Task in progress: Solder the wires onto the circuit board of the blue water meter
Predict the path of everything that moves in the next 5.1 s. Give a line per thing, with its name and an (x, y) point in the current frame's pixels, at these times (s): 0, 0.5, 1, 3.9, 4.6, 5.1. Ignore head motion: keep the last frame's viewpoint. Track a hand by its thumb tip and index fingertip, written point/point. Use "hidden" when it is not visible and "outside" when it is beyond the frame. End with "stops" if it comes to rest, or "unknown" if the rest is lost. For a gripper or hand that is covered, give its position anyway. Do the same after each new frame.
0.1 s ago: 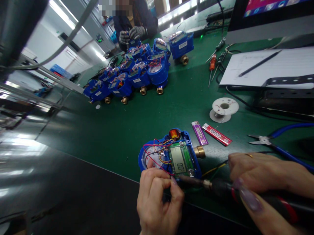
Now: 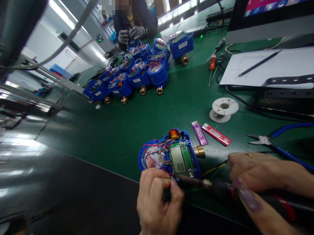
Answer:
left hand: (170, 181)/(174, 190) (170, 180)/(174, 190) (170, 180)/(173, 190) (165, 183)/(166, 190) (165, 179)/(169, 180) (169, 180)/(171, 183)
right hand: (236, 183)/(260, 202) (242, 180)/(257, 205) (239, 182)/(241, 197) unknown

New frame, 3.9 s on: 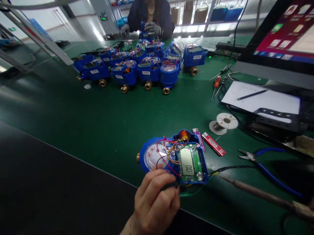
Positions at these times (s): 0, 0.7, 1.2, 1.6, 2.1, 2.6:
left hand: (172, 184)/(176, 192) (174, 180)/(181, 181) (180, 181)/(183, 184) (181, 181)/(183, 188) stops

